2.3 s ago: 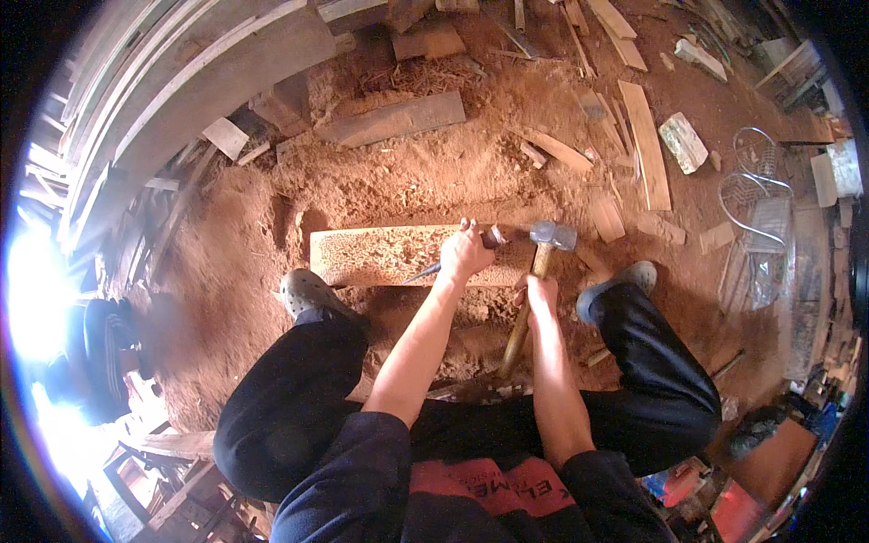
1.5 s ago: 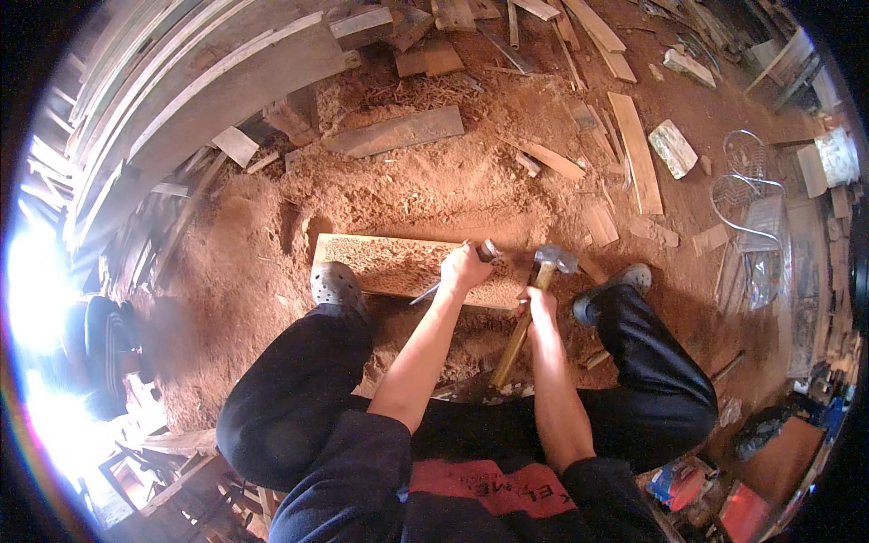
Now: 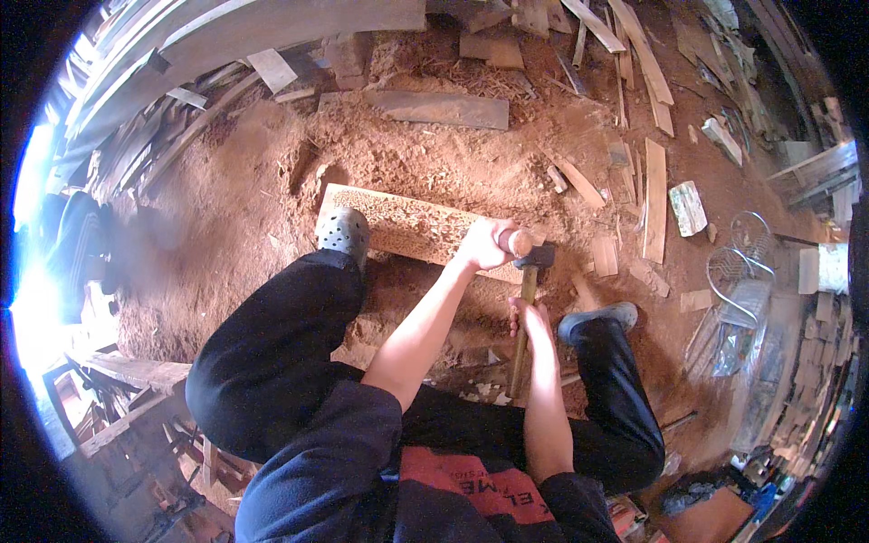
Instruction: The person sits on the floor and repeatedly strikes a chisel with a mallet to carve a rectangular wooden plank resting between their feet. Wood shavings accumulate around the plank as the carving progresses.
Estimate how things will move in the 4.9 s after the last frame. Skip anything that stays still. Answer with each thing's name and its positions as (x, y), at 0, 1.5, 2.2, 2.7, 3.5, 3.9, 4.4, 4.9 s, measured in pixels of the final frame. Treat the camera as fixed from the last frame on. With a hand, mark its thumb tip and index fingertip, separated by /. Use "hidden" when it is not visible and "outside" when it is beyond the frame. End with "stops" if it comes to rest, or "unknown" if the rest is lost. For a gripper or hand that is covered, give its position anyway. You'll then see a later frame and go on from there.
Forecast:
wooden-handled metal mallet: (530, 282) (528, 293) (566, 274) (576, 284) (528, 301) (524, 295) (576, 293) (573, 285)
wooden-handled chisel: (502, 240) (529, 242) (531, 242) (525, 241) (544, 264) (529, 246) (533, 243) (534, 238)
left hand: (519, 257)/(513, 238) (534, 256)/(537, 240) (541, 247)/(547, 231) (532, 249)/(537, 236) (545, 276)/(554, 261) (534, 262)/(541, 245) (537, 252)/(545, 237) (540, 244)/(544, 231)
right hand: (513, 299)/(516, 308) (509, 306)/(513, 317) (552, 296)/(556, 298) (544, 308)/(549, 312) (512, 321)/(513, 328) (508, 312)/(513, 324) (548, 307)/(549, 309) (543, 313)/(550, 313)

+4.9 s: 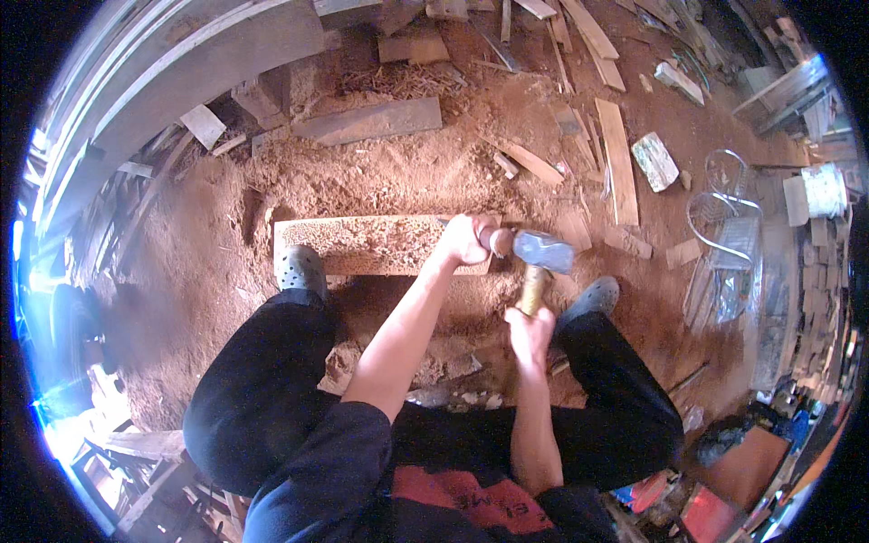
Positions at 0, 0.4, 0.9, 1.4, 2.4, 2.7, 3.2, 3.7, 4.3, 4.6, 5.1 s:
wooden-handled metal mallet: (536, 276) (523, 276) (511, 288) (491, 290) (488, 293) (494, 275) (523, 278) (502, 272) (490, 277) stops
wooden-handled chisel: (485, 236) (481, 238) (488, 265) (462, 227) (470, 274) (453, 303) (439, 310) (440, 257) (461, 243) (452, 235) (437, 223)
left hand: (493, 240)/(494, 225) (491, 247)/(491, 234) (492, 278)/(493, 265) (485, 247)/(479, 232) (467, 310)/(480, 291) (463, 329)/(464, 320) (463, 317)/(454, 317) (457, 274)/(452, 256) (477, 258)/(469, 240) (474, 251)/(466, 234) (463, 237)/(456, 218)
right hand: (511, 311)/(518, 309) (501, 308)/(507, 316) (499, 317)/(504, 319) (488, 316)/(501, 311) (478, 306)/(484, 317) (490, 298)/(492, 307) (510, 306)/(516, 312) (489, 302)/(494, 308) (479, 299)/(481, 304) (484, 300)/(483, 306) (478, 304)/(475, 307)

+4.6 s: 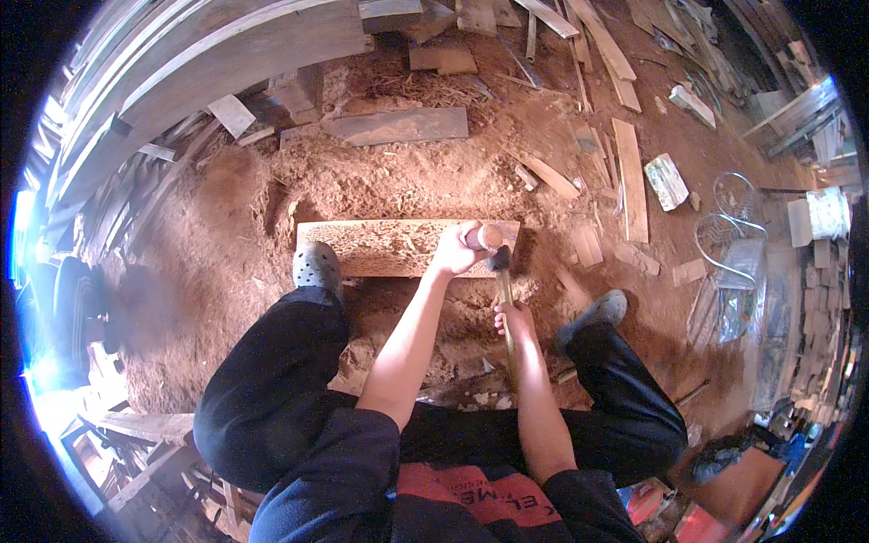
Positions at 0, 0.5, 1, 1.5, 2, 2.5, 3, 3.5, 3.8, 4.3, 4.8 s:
wooden-handled metal mallet: (504, 284) (504, 284) (491, 286) (498, 283) (496, 290) (591, 294) (613, 285) (553, 300) (526, 293) (513, 345) (582, 282)
wooden-handled chisel: (474, 239) (460, 226) (469, 236) (494, 250) (507, 256) (506, 248) (503, 256) (504, 257) (505, 272) (525, 279) (499, 256)
left hand: (494, 255)/(487, 239) (485, 241)/(479, 222) (490, 254)/(484, 238) (518, 272)/(504, 244) (518, 270)/(518, 251) (514, 263)/(516, 244) (512, 272)/(512, 254) (512, 272)/(512, 255) (510, 285)/(513, 267) (530, 294)/(538, 275) (499, 267)/(510, 251)
right hand: (498, 305)/(497, 310) (493, 308)/(490, 311) (483, 311)/(500, 292) (486, 284)/(494, 301) (480, 288)/(485, 301) (560, 305)/(571, 302) (583, 300)/(592, 297) (532, 321)/(536, 323) (514, 310)/(514, 315) (497, 316)/(501, 323) (556, 292)/(563, 293)

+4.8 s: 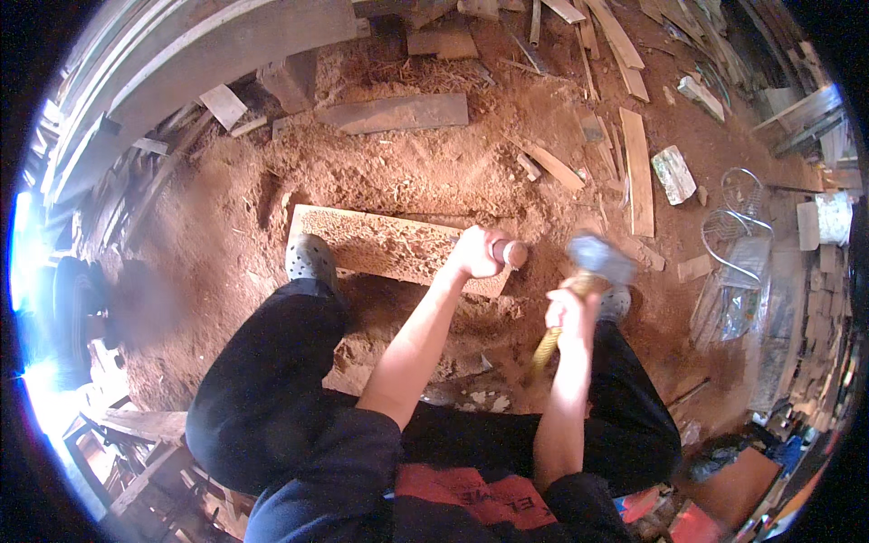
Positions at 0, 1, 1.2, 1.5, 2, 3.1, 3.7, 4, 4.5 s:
wooden-handled metal mallet: (585, 281) (537, 288) (511, 293) (504, 295) (506, 295) (617, 305) (501, 285) (496, 287) (568, 274)
wooden-handled chisel: (498, 251) (494, 250) (474, 235) (493, 257) (409, 197) (470, 237) (404, 203) (469, 232) (473, 226)
left hand: (498, 262)/(510, 245) (502, 259)/(505, 244) (488, 249)/(488, 233) (502, 270)/(510, 252) (431, 204)/(428, 195) (478, 248)/(479, 231) (423, 208)/(419, 198) (473, 250)/(483, 227) (489, 238)/(484, 220)
right hand: (557, 291)/(565, 292) (519, 307)/(526, 314) (506, 312)/(509, 319) (500, 315)/(502, 323) (502, 315)/(501, 325) (572, 300)/(580, 300) (503, 302)/(504, 309) (494, 303)/(500, 309) (539, 294)/(548, 287)

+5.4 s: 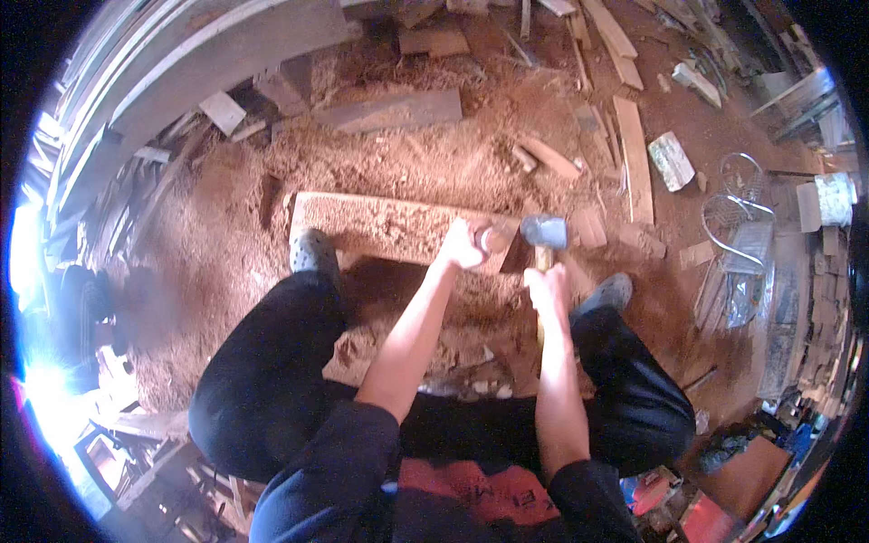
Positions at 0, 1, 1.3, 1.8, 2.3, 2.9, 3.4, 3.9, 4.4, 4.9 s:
wooden-handled metal mallet: (545, 254) (501, 277) (606, 267) (580, 276) (518, 256) (495, 272) (552, 257) (499, 261) (535, 249) (494, 276)
wooden-handled chisel: (479, 240) (466, 218) (461, 214) (458, 221) (455, 222) (385, 191) (464, 224) (465, 226) (464, 223) (408, 204)
left hand: (494, 249)/(489, 227) (474, 232)/(478, 213) (469, 225)/(468, 211) (469, 229)/(468, 216) (467, 231)/(465, 216) (413, 204)/(406, 194) (476, 236)/(475, 220) (485, 223)/(481, 211) (472, 233)/(476, 218) (428, 215)/(425, 203)
right hand: (531, 273)/(538, 284) (497, 297)/(501, 301) (565, 279)/(576, 273) (546, 290)/(554, 292) (505, 280)/(511, 286) (493, 291)/(497, 300) (526, 281)/(533, 278) (496, 273)/(506, 265) (523, 276)/(530, 285) (492, 295)/(495, 300)

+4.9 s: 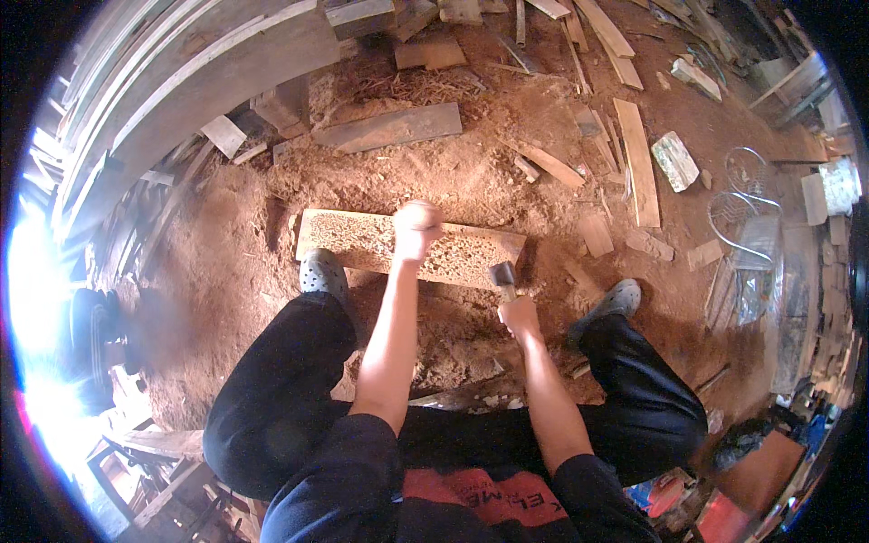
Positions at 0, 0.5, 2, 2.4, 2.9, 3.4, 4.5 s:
wooden-handled metal mallet: (506, 289) (509, 290) (522, 285) (505, 299) (507, 296) (510, 294) (516, 261)
wooden-handled chisel: (420, 221) (477, 241) (463, 233) (499, 257) (366, 206) (467, 228) (464, 234)
left hand: (439, 231)/(437, 220) (488, 252)/(484, 238) (477, 245)/(478, 230) (513, 266)/(515, 247) (396, 214)/(383, 197) (480, 240)/(479, 228) (479, 240)/(475, 231)
right hand: (505, 308)/(507, 313) (506, 311)/(507, 319) (518, 308)/(521, 314) (505, 316)/(512, 315) (505, 316)/(509, 322) (505, 317)/(509, 317) (499, 276)/(505, 283)

